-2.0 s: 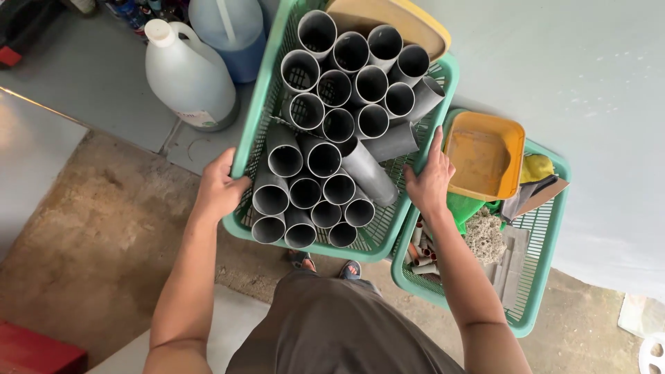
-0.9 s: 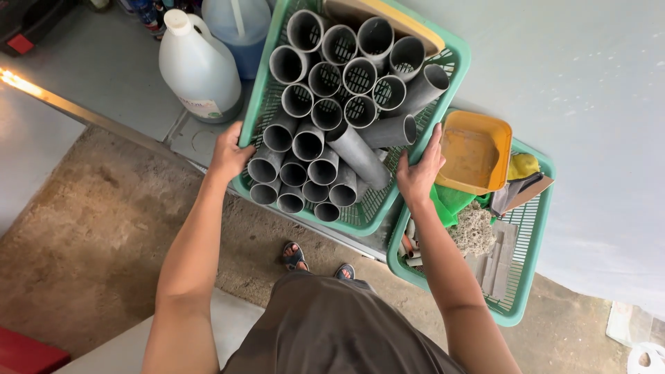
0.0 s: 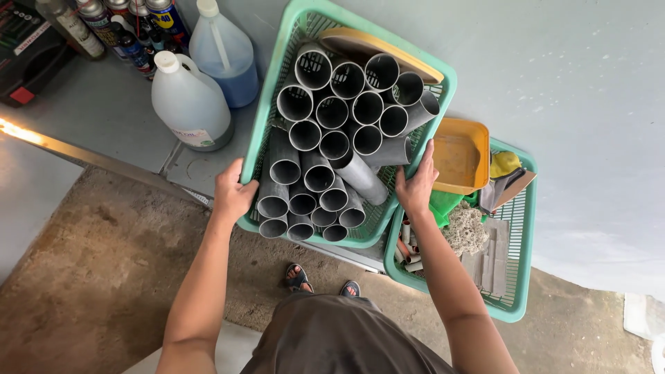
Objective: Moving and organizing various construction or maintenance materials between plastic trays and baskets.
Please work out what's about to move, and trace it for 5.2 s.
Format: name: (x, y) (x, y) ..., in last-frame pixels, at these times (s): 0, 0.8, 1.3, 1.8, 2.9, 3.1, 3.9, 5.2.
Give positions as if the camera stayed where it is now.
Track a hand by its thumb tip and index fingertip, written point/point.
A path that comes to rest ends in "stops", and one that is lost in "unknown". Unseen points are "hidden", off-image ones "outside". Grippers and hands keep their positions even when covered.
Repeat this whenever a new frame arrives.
teal basket of gray pipes: (341, 127) (310, 159) (320, 181) stops
teal basket of assorted scraps: (464, 223) (464, 223) (464, 223) (464, 223) (440, 236) (477, 268) (546, 325) (540, 274)
left hand: (254, 179)/(255, 162) (244, 170)/(247, 157) (224, 176)/(216, 153) (367, 227)/(369, 213) (397, 219)/(395, 209) (452, 240)/(450, 229) (567, 272)/(561, 269) (579, 265)/(590, 260)
right hand: (400, 168)/(434, 141) (379, 181)/(397, 139) (388, 211)/(402, 184) (455, 294)/(469, 272) (501, 305)/(503, 285) (533, 353)/(539, 331) outside (574, 319)/(577, 319)

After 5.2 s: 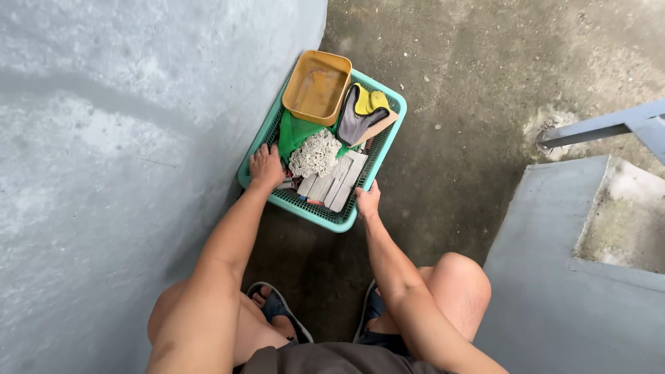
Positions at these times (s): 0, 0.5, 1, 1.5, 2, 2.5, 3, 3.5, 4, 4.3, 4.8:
teal basket of assorted scraps: (323, 145) (297, 155) stops
left hand: (278, 173)/(275, 150) (285, 172)/(280, 150) (274, 258)/(265, 238) outside outside outside outside outside outside outside (248, 373)/(247, 373)
right hand: (356, 190)/(359, 179) (358, 176)/(375, 165) (292, 253)/(286, 240) outside outside outside outside outside outside outside/(217, 363) (278, 289)/(252, 275)

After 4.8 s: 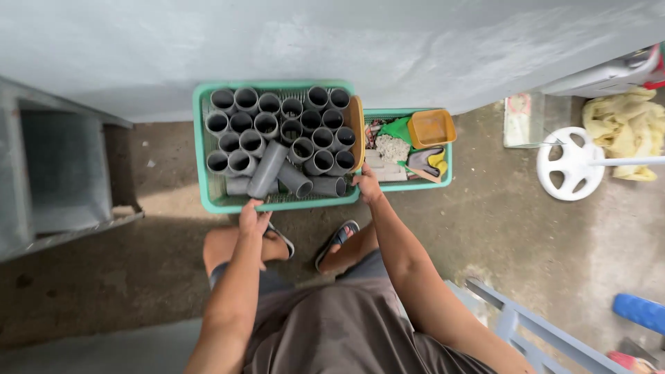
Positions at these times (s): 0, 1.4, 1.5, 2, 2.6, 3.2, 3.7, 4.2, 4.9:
teal basket of gray pipes: (279, 145) (276, 126) stops
orange plastic container: (431, 128) (431, 128) (431, 128) (431, 128) (447, 96) (445, 93) (284, 98) (267, 119) (287, 128)
gray and yellow cloth: (428, 162) (428, 162) (428, 162) (441, 147) (362, 148) (273, 115) (225, 152) (243, 175) (256, 165)
left hand: (258, 198)/(257, 198) (343, 162)/(345, 165) (351, 154)/(352, 154) (367, 160)/(362, 148) (373, 136)/(375, 127) (269, 86)/(286, 81) (211, 127)/(217, 119) (251, 145)/(246, 143) (265, 134)/(253, 133)
right hand: (351, 181)/(349, 157) (388, 125)/(391, 117) (393, 130)/(397, 128) (417, 136)/(423, 140) (425, 115)/(441, 100) (430, 118)/(437, 120) (307, 134)/(305, 127) (311, 141)/(301, 137) (365, 146)/(377, 119)

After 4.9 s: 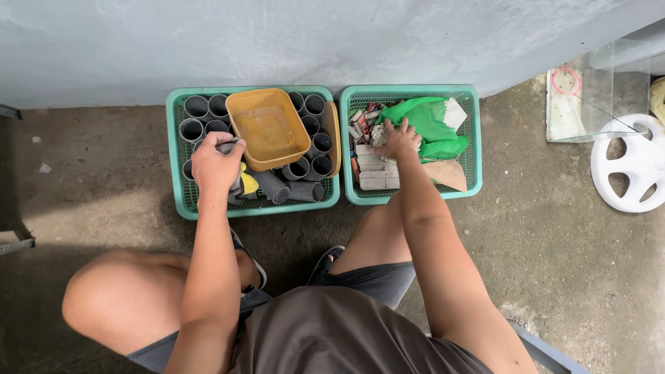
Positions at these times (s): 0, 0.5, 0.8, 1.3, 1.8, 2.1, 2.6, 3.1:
gray and yellow cloth: (239, 175) (264, 168) (270, 166) (279, 161) (282, 164) (282, 164) (282, 168) (276, 169)
green cloth with white mesh rag: (421, 127) (417, 127) (418, 130) (486, 122) (487, 107) (440, 126) (396, 117) (384, 117)
left hand: (242, 143)/(229, 141) (270, 136)/(258, 130) (276, 134)/(264, 127) (286, 124)/(275, 117) (286, 125)/(275, 118) (287, 126)/(276, 119) (284, 130)/(274, 123) (277, 128)/(266, 121)
right hand: (372, 150)/(387, 118) (375, 156)/(388, 124) (389, 150)/(403, 122) (503, 130)/(528, 117) (531, 129)/(542, 101) (499, 129)/(479, 103) (383, 133)/(409, 114) (364, 196)/(359, 161)

